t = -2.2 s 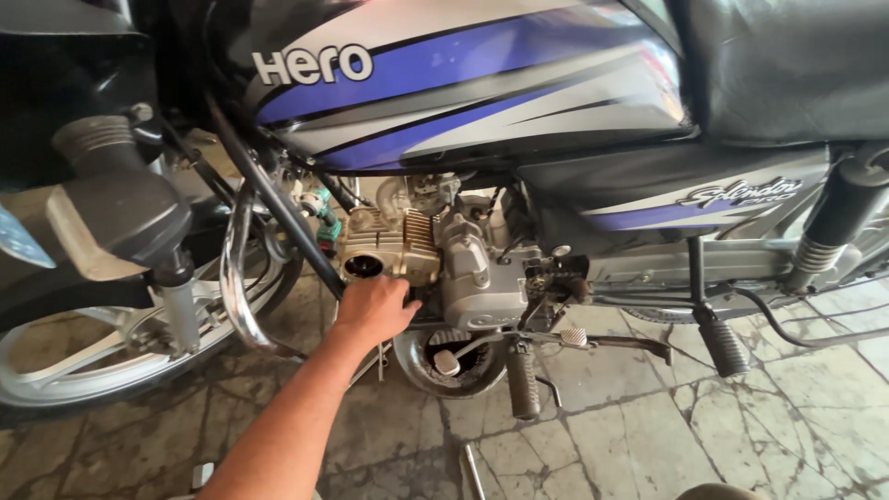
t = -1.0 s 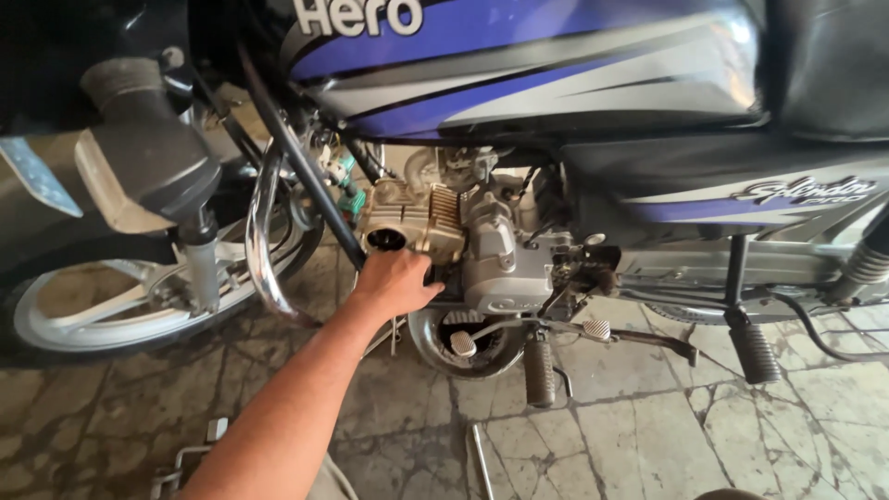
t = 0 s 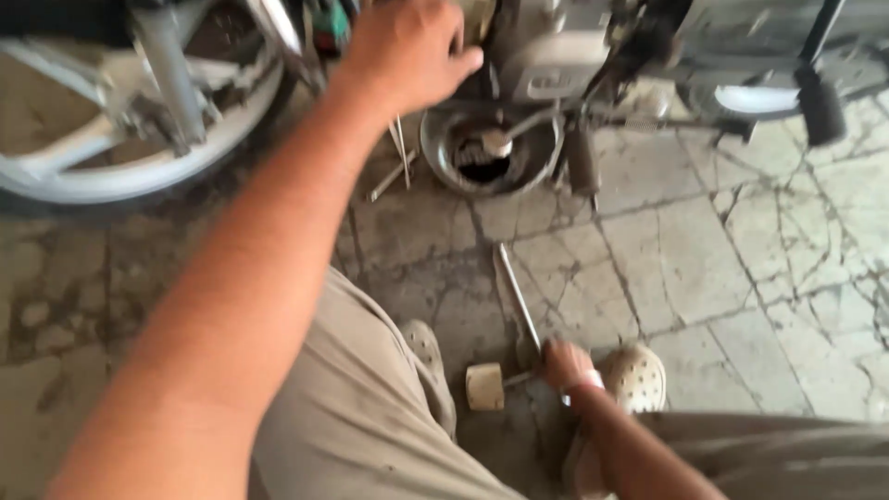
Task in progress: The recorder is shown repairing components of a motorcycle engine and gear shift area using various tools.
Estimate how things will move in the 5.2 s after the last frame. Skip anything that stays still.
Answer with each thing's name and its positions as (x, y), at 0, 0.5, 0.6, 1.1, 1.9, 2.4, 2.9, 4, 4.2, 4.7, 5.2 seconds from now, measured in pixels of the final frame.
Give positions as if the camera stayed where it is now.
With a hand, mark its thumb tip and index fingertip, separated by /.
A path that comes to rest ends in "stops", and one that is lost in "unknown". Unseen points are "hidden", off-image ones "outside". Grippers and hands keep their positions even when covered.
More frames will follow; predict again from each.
steel T-handle socket wrench: (524, 308) (515, 243) stops
slim steel T-handle socket wrench: (403, 150) (403, 150) (403, 150) (403, 150) (403, 150) (375, 147) (480, 271) (830, 152) (816, 189) (766, 204) (690, 128)
small square white container with dark opening: (485, 386) (474, 379) (474, 384) (466, 294) (372, 228) stops
right hand: (536, 356)/(548, 352) (493, 400)/(466, 354) (490, 404)/(467, 364) (479, 291)/(469, 293) (396, 181)/(413, 178) (381, 171)/(377, 169) (533, 221)/(518, 220) outside/(878, 210) (887, 211)/outside (819, 224)/(837, 248) (715, 140)/(736, 152)

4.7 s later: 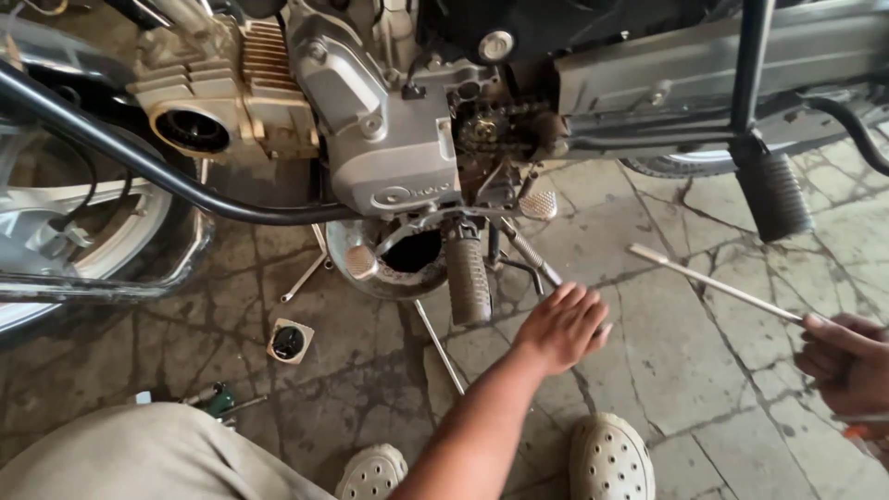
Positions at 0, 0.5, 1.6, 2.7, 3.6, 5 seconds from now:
slim steel T-handle socket wrench: (736, 292) (585, 226) (528, 195) (541, 177) (543, 186) (525, 187)
left hand: (608, 324)/(601, 304) (515, 400)/(501, 384) (656, 162)/(633, 150) (668, 148)/(636, 154) (675, 194)/(669, 169) (590, 228)/(600, 176)
right hand: (816, 313)/(844, 348) (639, 228)/(666, 243) (627, 307)/(640, 300) (639, 291)/(634, 267) (627, 205)/(605, 178) (609, 220)/(594, 192)

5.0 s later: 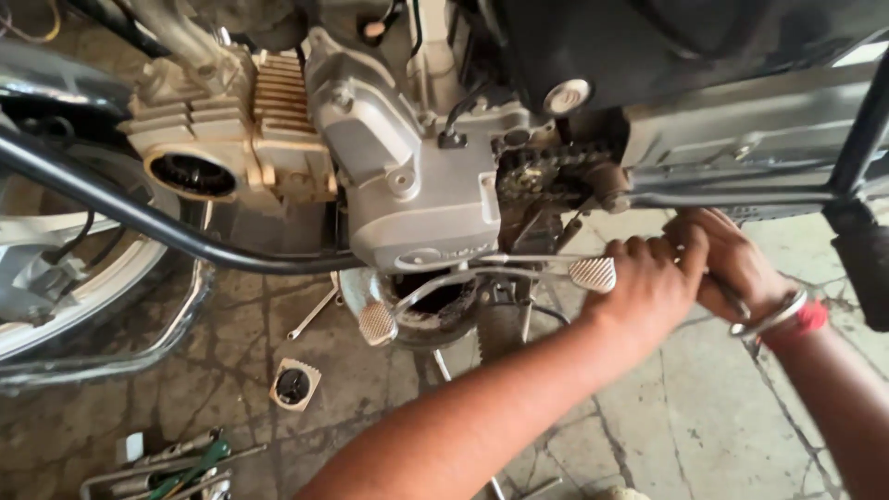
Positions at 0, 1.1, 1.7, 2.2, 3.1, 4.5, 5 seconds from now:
slim steel T-handle socket wrench: (597, 258) (606, 265) (618, 258) (608, 264) (609, 257) stops
left hand: (659, 291)/(677, 232) (661, 273)/(659, 260) (665, 269)/(653, 276) (663, 272)/(648, 278) (669, 269)/(652, 275) (668, 268)/(646, 275) (661, 271)/(645, 273)
right hand: (683, 284)/(668, 250) (707, 278)/(707, 252) (743, 312)/(742, 312) (724, 272)/(758, 274) (726, 269)/(738, 267) (715, 277)/(737, 283) (717, 290)/(716, 293)

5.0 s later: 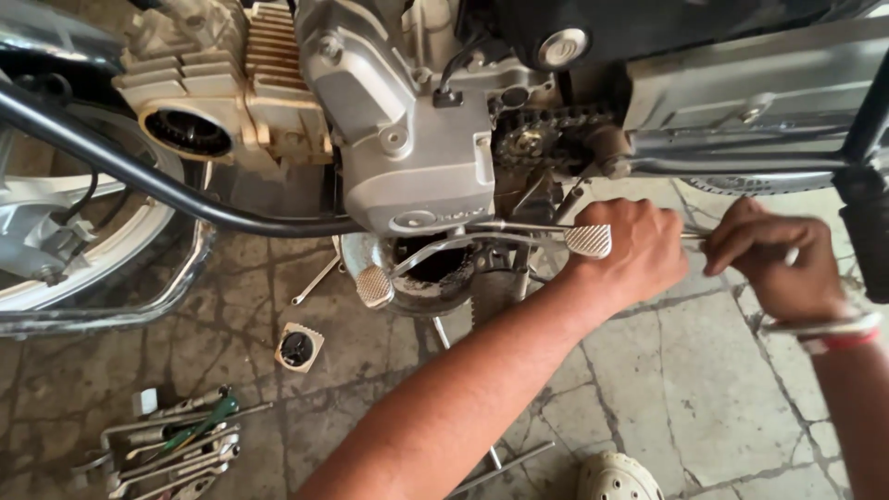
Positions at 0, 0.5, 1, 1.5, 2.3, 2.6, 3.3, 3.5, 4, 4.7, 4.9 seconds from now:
left hand: (667, 243)/(651, 245) (663, 247)/(649, 251) (666, 246)/(654, 231) (675, 250)/(665, 243) (667, 252)/(657, 246) (676, 244)/(669, 231) (666, 253)/(658, 242) (672, 249)/(659, 246) stops
right hand: (725, 264)/(723, 266) (727, 264)/(728, 230) (724, 232)/(725, 238) (724, 264)/(727, 243) (709, 250)/(737, 255) (767, 233)/(767, 238) (715, 260)/(709, 268) (738, 258)/(730, 268) (741, 257)/(744, 251) (703, 273)/(690, 245) (702, 269)/(707, 252)

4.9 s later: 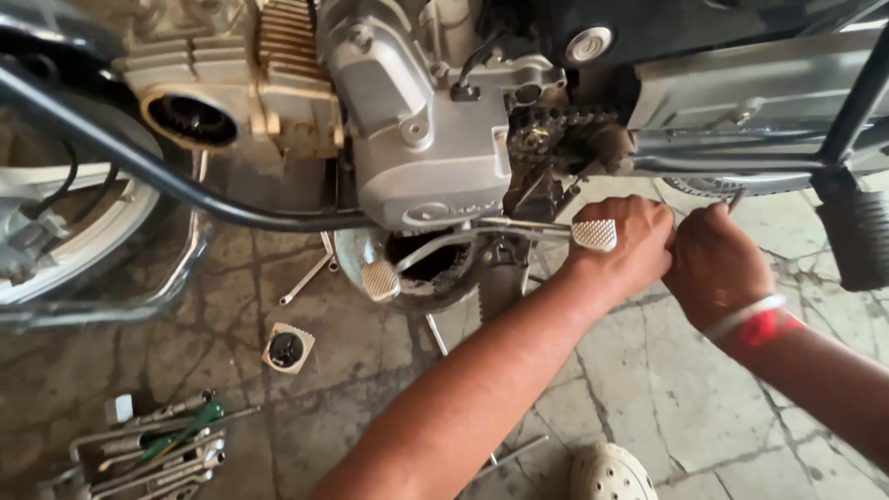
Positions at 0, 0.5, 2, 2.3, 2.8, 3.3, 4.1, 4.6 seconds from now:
slim steel T-handle socket wrench: (604, 235) (633, 228) (635, 229) (669, 213) (698, 267) (678, 333) (693, 408) outside
metal heel-toe gear shift lever: (479, 232) (479, 232) (479, 232) (479, 232) (479, 232) (479, 232) (507, 205) (493, 232)
left hand: (659, 249)/(651, 241) (608, 277)/(601, 308) (482, 246)/(474, 232) (490, 240)/(480, 220) (491, 235)/(492, 218) (468, 232)/(485, 228) (387, 216)/(399, 212) (389, 223)/(400, 225)
right hand: (684, 259)/(689, 244) (687, 240)/(696, 238) (701, 212)/(693, 227) (759, 227)/(774, 250) (789, 256)/(797, 280) (756, 361)/(757, 381) (619, 159)/(612, 162) (641, 180)/(614, 193)

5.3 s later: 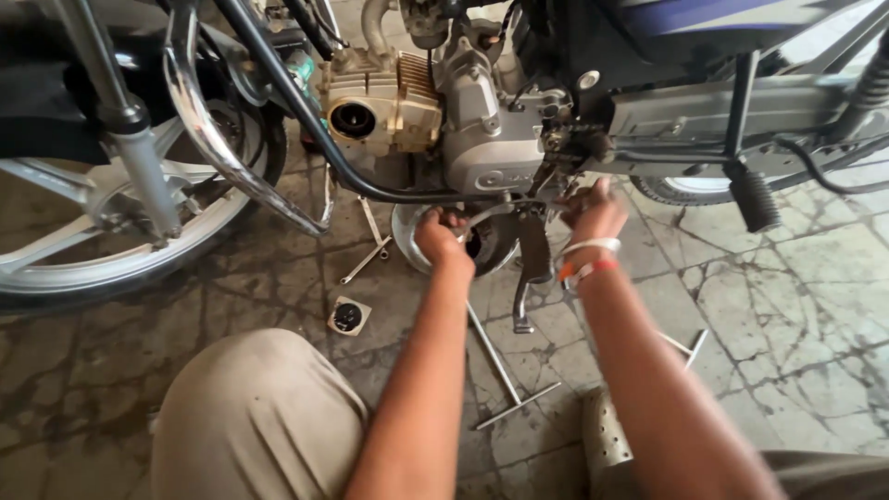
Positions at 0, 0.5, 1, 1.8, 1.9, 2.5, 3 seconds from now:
metal heel-toe gear shift lever: (514, 206) (518, 254) (524, 285) (381, 304) (378, 305) (440, 330) (450, 350)
left hand: (437, 209)/(443, 213) (444, 270)/(447, 268) (488, 254)/(500, 264) (427, 269)/(431, 314) (427, 265)/(421, 317) (452, 257)/(473, 290) (436, 257)/(460, 274)
right hand: (607, 175)/(584, 189) (601, 212)/(573, 239) (648, 236)/(607, 294) (460, 352)/(443, 342) (472, 352)/(447, 358) (464, 317)/(462, 291) (454, 327)/(453, 304)

